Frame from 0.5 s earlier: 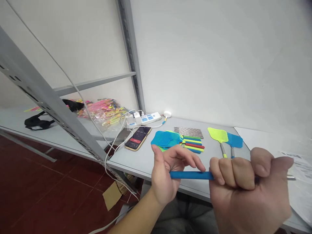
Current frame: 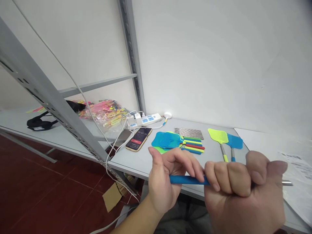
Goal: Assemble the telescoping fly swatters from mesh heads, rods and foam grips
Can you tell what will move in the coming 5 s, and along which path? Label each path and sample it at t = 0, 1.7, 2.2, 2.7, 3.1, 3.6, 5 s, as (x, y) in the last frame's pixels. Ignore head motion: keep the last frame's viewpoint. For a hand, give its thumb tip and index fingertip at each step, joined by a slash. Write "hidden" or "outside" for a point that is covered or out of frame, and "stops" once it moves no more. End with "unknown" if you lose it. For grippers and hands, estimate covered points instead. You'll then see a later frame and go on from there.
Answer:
metal rod with blue foam grip: (204, 181) hidden hidden hidden hidden (205, 147) (199, 144)
blue mesh swatter head: (166, 140) (166, 140) (166, 140) (166, 140) (166, 140) (166, 140) (181, 151)
left hand: (149, 147)/(195, 177) (227, 150)/(228, 156) (223, 152)/(222, 159) (224, 154)/(223, 161) (224, 154)/(221, 161) (192, 126)/(195, 131) (189, 146)/(184, 146)
right hand: (283, 158)/(255, 183) (205, 150)/(198, 145) (203, 152)/(196, 149) (203, 153)/(199, 151) (201, 154)/(196, 152) (202, 152)/(198, 151) (193, 147)/(191, 149)

